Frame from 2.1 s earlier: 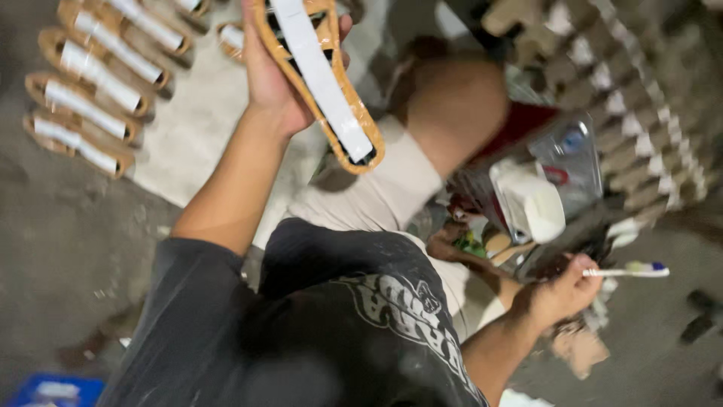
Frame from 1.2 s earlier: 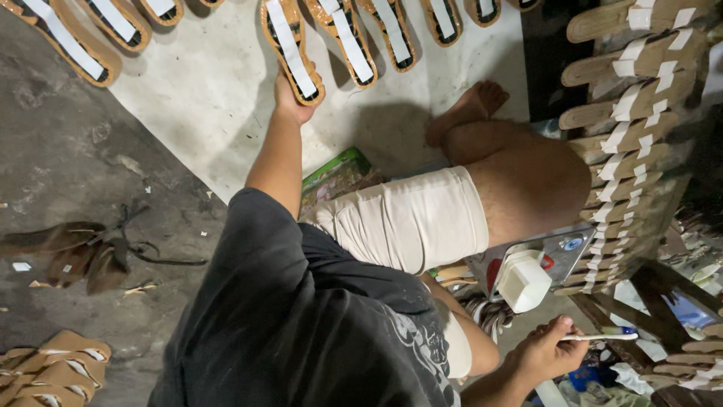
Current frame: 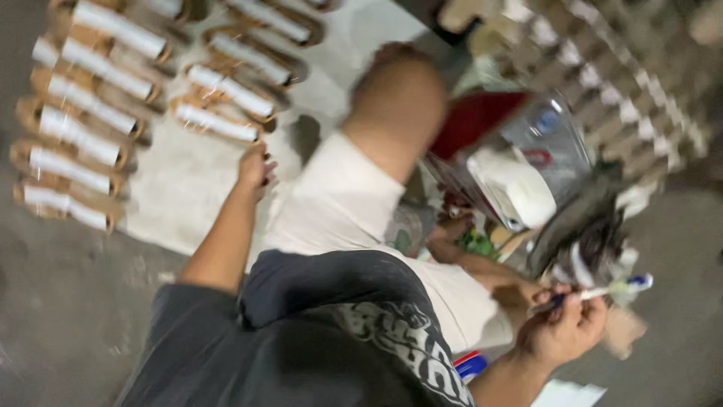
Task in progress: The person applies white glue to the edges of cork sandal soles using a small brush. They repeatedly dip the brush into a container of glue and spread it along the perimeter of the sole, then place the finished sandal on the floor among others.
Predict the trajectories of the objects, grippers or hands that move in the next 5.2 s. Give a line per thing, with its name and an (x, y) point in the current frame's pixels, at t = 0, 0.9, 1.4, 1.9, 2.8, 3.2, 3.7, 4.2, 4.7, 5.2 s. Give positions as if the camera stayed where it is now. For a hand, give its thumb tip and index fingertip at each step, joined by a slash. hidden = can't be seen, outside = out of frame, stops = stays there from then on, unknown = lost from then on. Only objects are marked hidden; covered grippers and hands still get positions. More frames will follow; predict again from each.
cork wedge sole with white strip: hidden (581, 200) (606, 240) (586, 246) (507, 195) (547, 242) (564, 258) (576, 258) (560, 245) (526, 190)
white and blue toothbrush: (596, 293) (622, 267) (631, 259) (641, 328) (595, 214) (586, 242) (585, 251) (586, 257) (614, 228) (616, 220)
left hand: (263, 133)/(267, 137) (431, 74)/(414, 61) (480, 117)/(475, 108) (590, 186)/(590, 190) (504, 159)/(519, 186) (549, 205)/(548, 226) (574, 227)/(562, 242) (592, 229)/(573, 235) (564, 210)/(556, 233) (523, 159)/(536, 188)
right hand: (578, 293)/(585, 286) (576, 201)/(601, 204) (617, 236)/(633, 250) (620, 334)/(613, 305) (599, 229)/(603, 222) (585, 253)/(594, 245) (592, 258)/(605, 257) (595, 261)/(605, 258) (610, 241)/(620, 235) (610, 229)/(614, 223)

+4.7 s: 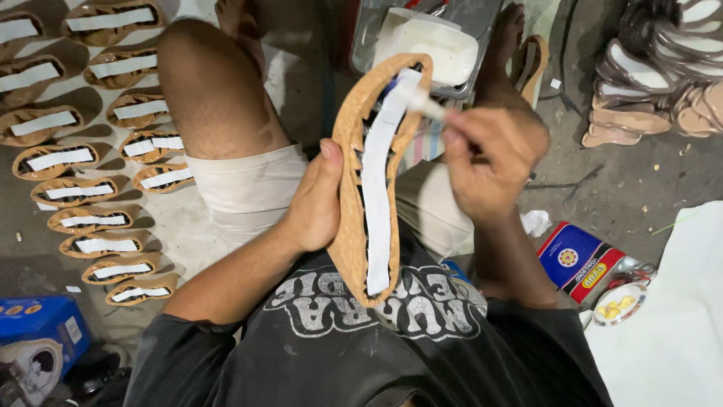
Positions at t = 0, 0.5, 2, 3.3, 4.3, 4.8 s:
cork wedge sole with white strip: (376, 179) (343, 122) (404, 143) (359, 92) (394, 100) (417, 117)
white and blue toothbrush: (438, 112) (477, 85) (429, 178) (482, 62) (423, 181) (438, 196)
left hand: (326, 143)/(382, 159) (302, 96)/(359, 111) (367, 151)/(383, 108) (315, 107)/(354, 108) (353, 120)/(372, 79) (375, 120)/(407, 94)
right hand: (448, 130)/(448, 118) (478, 102)/(476, 91) (441, 178)/(444, 171) (480, 55)/(480, 41) (435, 186)/(437, 179) (451, 194)/(456, 187)

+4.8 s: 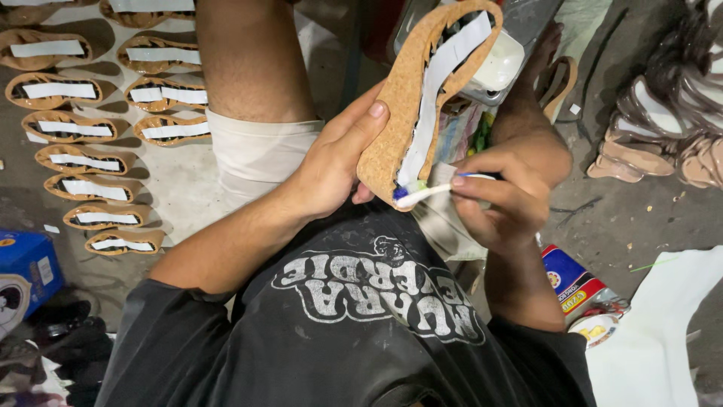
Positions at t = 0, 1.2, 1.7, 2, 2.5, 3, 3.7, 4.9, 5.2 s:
cork wedge sole with white strip: (423, 102) (415, 116) (360, 101) (347, 57) (324, 99) (353, 116) (385, 142) (397, 143) (397, 134)
white and blue toothbrush: (443, 188) (547, 228) (567, 77) (531, 169) (458, 29) (504, 89) (456, 116) (462, 105) (437, 152)
left hand: (378, 105)/(411, 76) (361, 99)/(407, 94) (237, 73)/(308, 88) (304, 70)/(330, 26) (287, 59)/(347, 74) (317, 98)/(348, 63) (361, 137)/(376, 80) (363, 113)/(394, 63) (355, 105)/(388, 56)
right hand: (456, 185)/(462, 178) (564, 218)/(544, 198) (467, 102)/(491, 31) (444, 164)/(470, 119) (468, 34)/(466, 17) (511, 108)/(510, 90) (466, 128)/(477, 112) (486, 113)/(491, 93) (459, 142)/(463, 132)

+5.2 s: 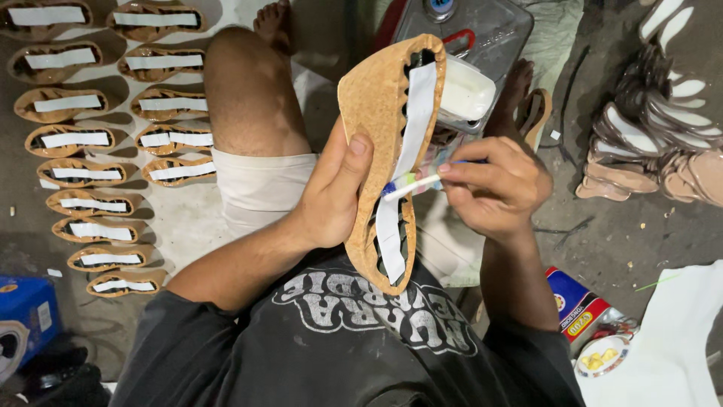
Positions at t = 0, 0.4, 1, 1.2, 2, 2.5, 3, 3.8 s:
cork wedge sole with white strip: (393, 164) (392, 160) (391, 144) (385, 158) (346, 125) (360, 118) (393, 121) (406, 122)
white and blue toothbrush: (429, 180) (430, 168) (412, 210) (414, 188) (461, 69) (459, 155) (405, 186) (413, 191)
left hand: (358, 140)/(386, 101) (360, 139)/(390, 106) (357, 133)/(383, 105) (349, 136)/(377, 101) (317, 131)/(360, 122) (324, 121)/(334, 78) (346, 136)/(355, 89) (357, 147)/(369, 101)
right hand: (448, 171)/(450, 162) (445, 166)/(448, 157) (425, 206)/(428, 197) (431, 189)/(431, 179) (466, 68)/(465, 57) (465, 163)/(462, 150) (418, 190)/(418, 180) (428, 191)/(428, 184)

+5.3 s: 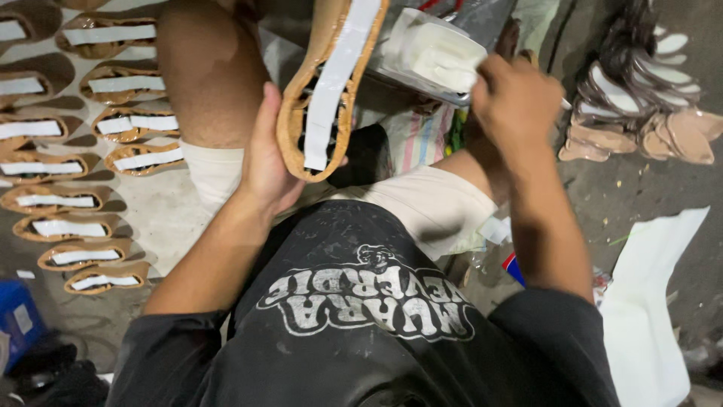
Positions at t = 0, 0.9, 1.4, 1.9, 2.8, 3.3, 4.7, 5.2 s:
cork wedge sole with white strip: (330, 77) (421, 103) (417, 106) (398, 109) (359, 104) (349, 77) (348, 102) (360, 105)
white and blue toothbrush: (474, 77) (400, 191) (407, 207) (424, 188) (422, 179) (469, 193) (440, 165) (439, 173)
left hand: (265, 85)/(337, 86) (349, 110)/(397, 95) (350, 109)/(402, 114) (328, 105)/(392, 102) (290, 121)/(316, 52) (287, 94)/(327, 51) (265, 88)/(327, 48) (278, 99)/(335, 43)
right hand: (481, 82)/(487, 73) (410, 188)/(416, 178) (417, 200)/(420, 189) (432, 189)/(435, 179) (437, 187)/(444, 182) (392, 182)/(416, 136) (447, 171)/(454, 163) (456, 166)/(466, 166)

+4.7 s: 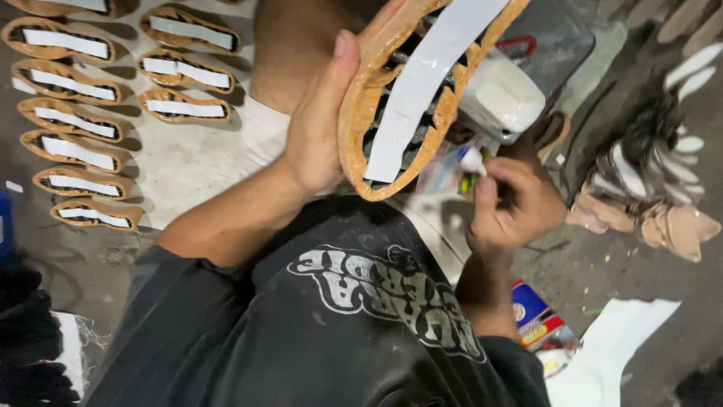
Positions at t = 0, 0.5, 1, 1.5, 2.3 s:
cork wedge sole with white strip: (424, 79) (446, 86) (443, 51) (420, 78) (166, 193)
white and blue toothbrush: (479, 166) (491, 176) (596, 198) (642, 139) (391, 31)
left hand: (345, 40)/(411, 13) (368, 58)/(431, 10) (406, 80)/(452, 19) (335, 138)/(362, 70) (184, 183)/(191, 189)
right hand: (485, 174)/(494, 167) (511, 173)/(522, 175) (463, 225)/(523, 149) (542, 171)/(561, 82) (352, 9)/outside

